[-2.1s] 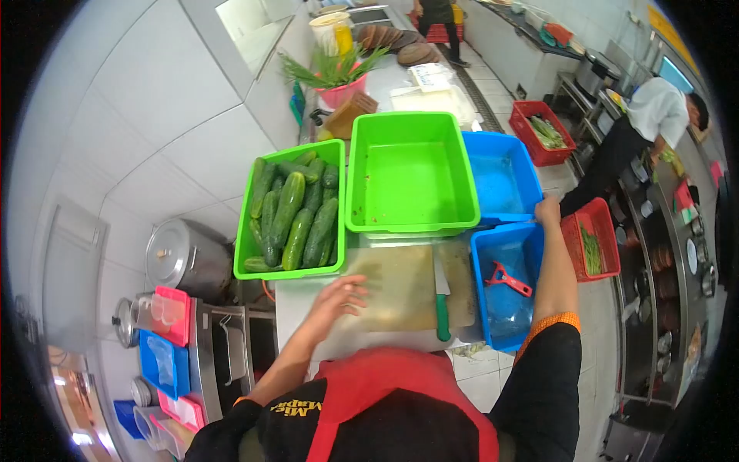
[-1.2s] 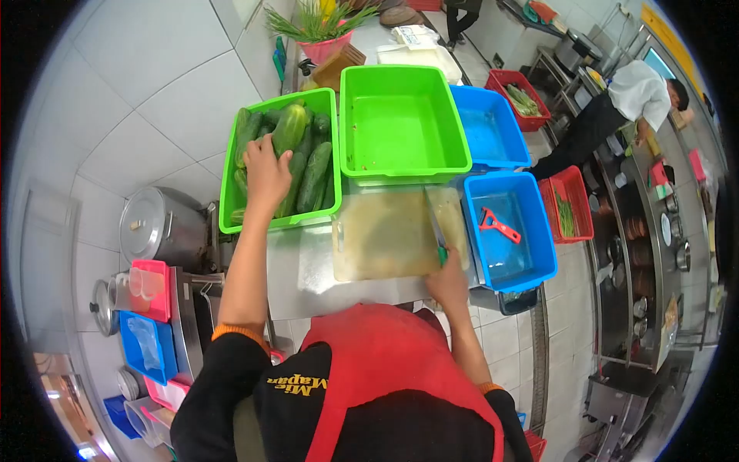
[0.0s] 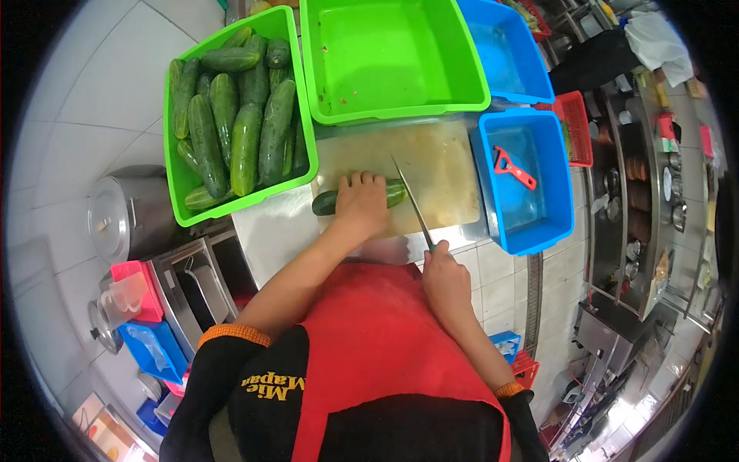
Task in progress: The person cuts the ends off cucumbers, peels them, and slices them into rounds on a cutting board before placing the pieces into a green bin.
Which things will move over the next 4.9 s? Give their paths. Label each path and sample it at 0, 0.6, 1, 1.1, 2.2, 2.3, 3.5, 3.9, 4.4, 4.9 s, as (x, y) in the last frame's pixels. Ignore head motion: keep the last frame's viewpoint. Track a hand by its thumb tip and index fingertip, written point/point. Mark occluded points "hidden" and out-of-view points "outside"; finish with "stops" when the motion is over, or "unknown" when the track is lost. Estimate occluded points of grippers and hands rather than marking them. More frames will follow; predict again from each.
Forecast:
green-handled knife: (416, 210) (404, 181) (411, 183) (415, 187) (405, 200) (406, 212) (406, 212) (406, 212) (399, 204) (393, 197)
red peeler: (514, 170) (514, 170) (514, 170) (514, 170) (514, 170) (514, 170) (547, 166) (391, 215) (393, 189) (446, 160)
green cucumber with pale tip: (360, 198) (368, 198) (376, 201) (377, 201) (347, 211) (351, 216) (540, 164) stops
light green cucumber: (245, 150) (245, 150) (245, 150) (245, 150) (245, 150) (245, 150) (245, 150) (245, 150) (245, 150) (237, 123)
yellowish cucumber end: hidden (422, 175) (422, 175) (422, 175) (422, 175) (431, 160) (544, 178) (448, 102) (408, 79) (408, 79)
small dark cucumber end: hidden hidden hidden hidden (416, 185) (415, 165) hidden (443, 99) (357, 12) (357, 12)
left hand: (382, 203)/(374, 181) (378, 214)/(369, 181) (371, 219)/(366, 184) (374, 216)/(371, 183) (351, 214)/(338, 197) (348, 214)/(346, 203) (507, 189)/(497, 160) (389, 177)/(405, 179) (321, 150)/(295, 122) (244, 135)/(215, 117)
right hand: (426, 249)/(438, 252) (412, 216)/(424, 215) (424, 217)/(436, 216) (430, 225)/(441, 223) (423, 205)/(431, 204) (418, 178)/(423, 168) (538, 179)/(544, 174) (450, 121)/(455, 103) (402, 224)/(409, 211) (416, 234)/(422, 212)

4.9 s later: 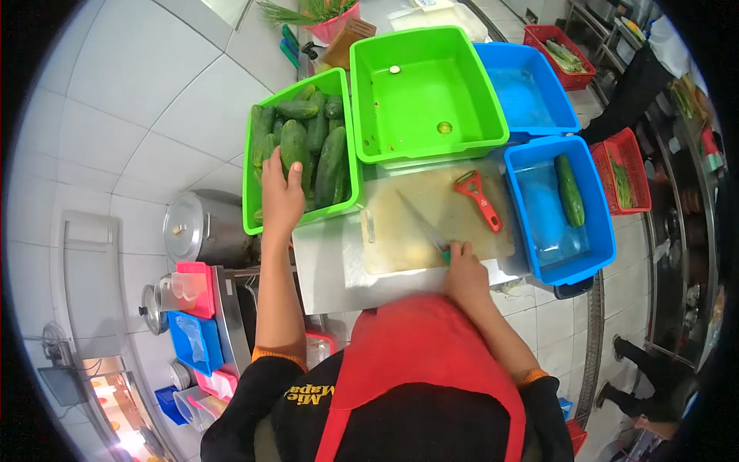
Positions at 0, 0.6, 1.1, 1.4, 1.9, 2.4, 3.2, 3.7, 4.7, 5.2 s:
green-handled knife: (431, 232) (450, 241) (430, 222) (435, 222) (441, 248) (423, 221) (433, 231) (444, 231) (433, 219) (439, 238)
light green cucumber: (294, 152) (404, 229) (396, 223) (402, 243) (401, 241) (406, 233) (548, 247) stops
thick dark green cucumber: (330, 165) (330, 165) (330, 165) (330, 165) (330, 165) (330, 165) (318, 156) (393, 239) (394, 232) (399, 236)
left hand: (300, 162)/(281, 148) (421, 236)/(407, 216) (413, 238)/(400, 212) (407, 257)/(411, 225) (413, 244)/(405, 225) (411, 242)/(402, 215) (333, 175)/(311, 157) (417, 247)/(406, 220) (392, 245)/(381, 222) (408, 246)/(406, 222)
right hand: (449, 267)/(455, 247) (462, 271)/(473, 273) (440, 251)/(452, 251) (448, 247)/(459, 247) (455, 282)/(468, 282) (435, 253)/(445, 250) (483, 240)/(489, 218) (464, 266)/(471, 257) (447, 249)/(459, 246) (456, 269)/(465, 265)

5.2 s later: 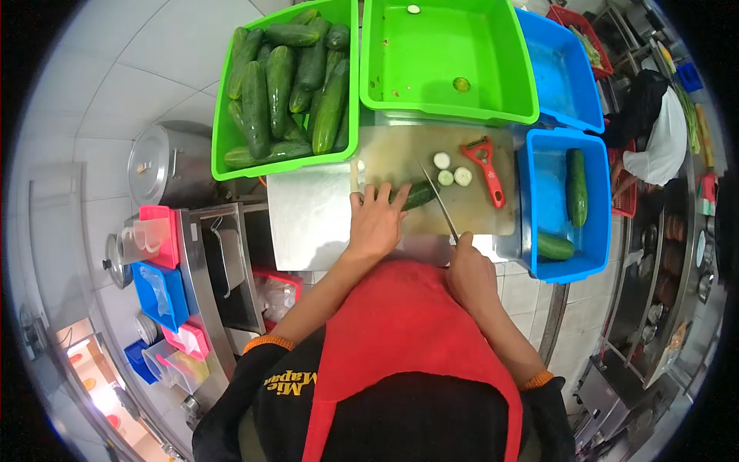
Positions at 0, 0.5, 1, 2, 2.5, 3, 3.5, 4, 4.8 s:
green-handled knife: (443, 210) (434, 182) (437, 195) (440, 195) (421, 191) (422, 183) (424, 187) (429, 201) (413, 165)
thick dark green cucumber: (398, 200) (403, 194) (587, 205) (546, 199) stops
long dark green cucumber: (256, 110) (256, 110) (256, 110) (378, 200) (380, 201) (381, 204) (377, 205) (386, 204) (413, 202)
left hand: (403, 210)/(405, 183) (406, 197)/(401, 178) (321, 117)/(307, 92) (400, 202)/(394, 173) (400, 203)/(393, 175) (381, 218)/(370, 192) (374, 226)/(369, 188) (387, 215)/(381, 187) (411, 217)/(408, 195)
right hand: (454, 245)/(463, 242) (441, 211)/(451, 201) (560, 211)/(589, 204) (454, 235)/(464, 226) (435, 228)/(447, 228) (434, 218)/(447, 217) (433, 218)/(444, 216) (442, 239)/(454, 238) (432, 218)/(444, 216)

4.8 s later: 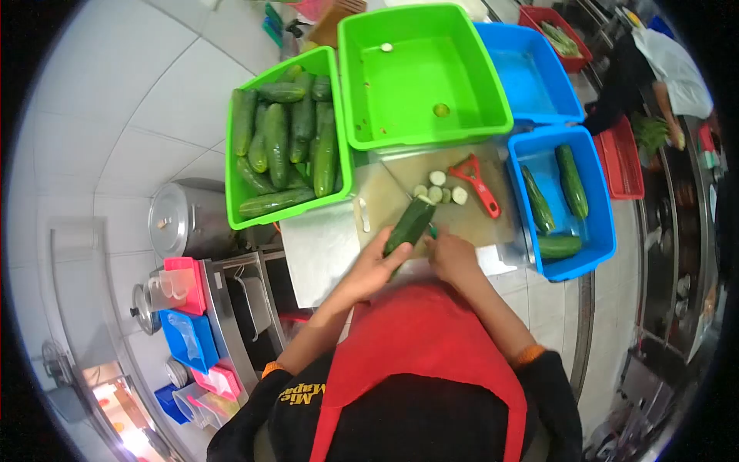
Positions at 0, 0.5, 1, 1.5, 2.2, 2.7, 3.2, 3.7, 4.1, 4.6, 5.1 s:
green-handled knife: (406, 194) (422, 221) (428, 213) (434, 224) (426, 215) (424, 217) (422, 222) (423, 224) stops
long dark green cucumber: (409, 228) (562, 215) (563, 192) stops
long green cucumber: (326, 151) (326, 151) (310, 133) (396, 231) (412, 248) (384, 234) (391, 228) (388, 216) (382, 222) (398, 220) (417, 156)
left hand: (408, 241)/(404, 222) (306, 162)/(290, 148) (310, 158)/(304, 144) (398, 241)/(383, 221) (398, 247)/(399, 218) (399, 241)/(387, 217) (399, 235)/(386, 220) (388, 220)/(387, 223) (425, 208)/(412, 196) (396, 218)/(398, 205) (416, 145)/(424, 145)
right hand: (432, 240)/(443, 236) (567, 216)/(546, 203) (447, 241)/(444, 221) (453, 253)/(467, 252) (445, 240)/(455, 235) (444, 253)/(455, 249) (433, 248)/(439, 240) (419, 207)/(422, 192) (415, 188)/(414, 171) (506, 172)/(531, 161) (445, 250)/(443, 241)

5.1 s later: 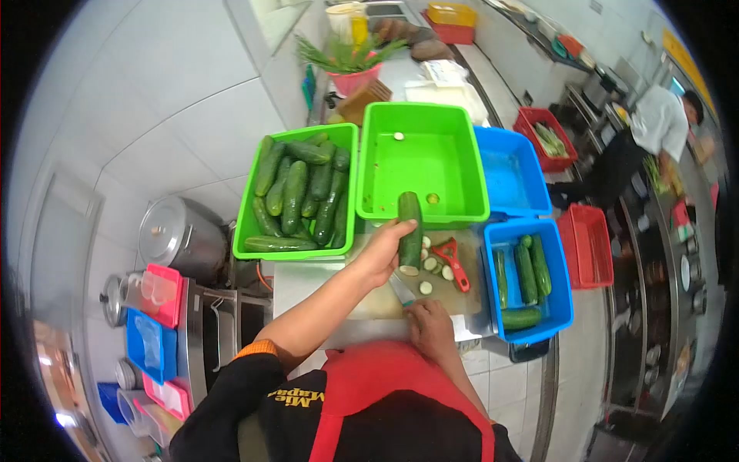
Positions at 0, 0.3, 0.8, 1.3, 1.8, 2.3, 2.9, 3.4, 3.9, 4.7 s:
green-handled knife: (402, 292) (402, 292) (402, 292) (402, 292) (402, 292) (402, 292) (400, 284) (413, 273) (420, 293) (406, 281)
long green cucumber: (409, 232) (389, 264) (389, 282) (513, 273) stops
green cucumber: (269, 169) (269, 169) (269, 169) (269, 169) (269, 169) (269, 169) (270, 166) (378, 285) (377, 294) (376, 293)
green and white cucumber tip: hidden hidden hidden hidden hidden (483, 189) (426, 185) stops
left hand: (413, 220)/(418, 222) (403, 257)/(407, 252) (408, 277)/(411, 268) (494, 303)/(493, 285) (428, 301)/(434, 294) (328, 239)/(324, 225) (273, 171)/(257, 167) (361, 286)/(352, 271) (391, 294)/(389, 272) (390, 294)/(387, 274)
right hand: (420, 310)/(419, 303) (510, 281)/(512, 278) (537, 303)/(544, 291) (537, 304)/(541, 293) (514, 237)/(522, 237) (480, 190)/(495, 178) (419, 314)/(416, 294) (423, 298)/(433, 296) (428, 315)/(438, 316) (415, 310)/(425, 311)

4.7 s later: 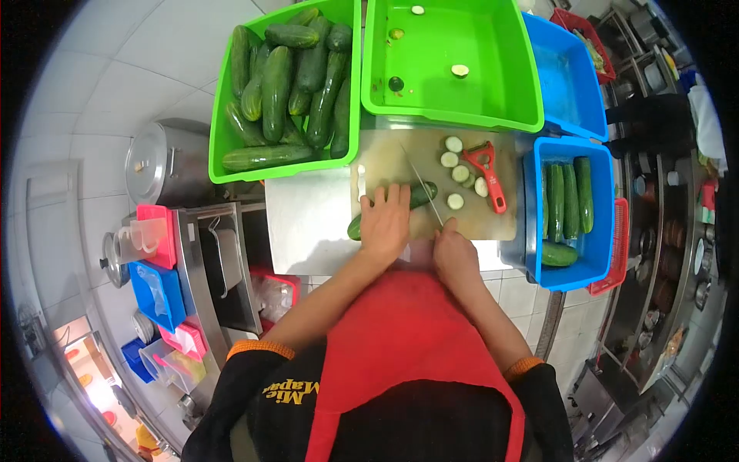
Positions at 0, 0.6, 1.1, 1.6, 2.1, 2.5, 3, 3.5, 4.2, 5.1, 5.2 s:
green-handled knife: (428, 194) (432, 196) (432, 207) (423, 194) (413, 202) (413, 202) (418, 221) (425, 201) (401, 242) (397, 189) (393, 181)
green cucumber: (390, 209) (398, 201) (393, 200) (392, 201) (582, 219) (569, 208) stops
glossy green cucumber: (268, 157) (268, 157) (268, 157) (268, 157) (268, 157) (268, 157) (272, 153) (377, 208) (379, 208) (378, 206) (389, 202)
left hand: (408, 211)/(404, 185) (382, 223)/(381, 192) (380, 216)/(390, 181) (392, 217)/(387, 185) (376, 203)/(388, 173) (290, 109)/(257, 85) (253, 137)/(242, 146) (372, 231)/(368, 196) (398, 212)/(395, 186) stops
right hand: (438, 232)/(450, 233) (441, 226)/(453, 226) (441, 242)/(451, 243) (432, 222)/(449, 216) (552, 221)/(581, 218) (451, 234)/(460, 216) (446, 251)/(454, 234) (444, 230)/(458, 232) (438, 283)/(453, 287) (422, 224)/(435, 225) (422, 222)/(435, 224)

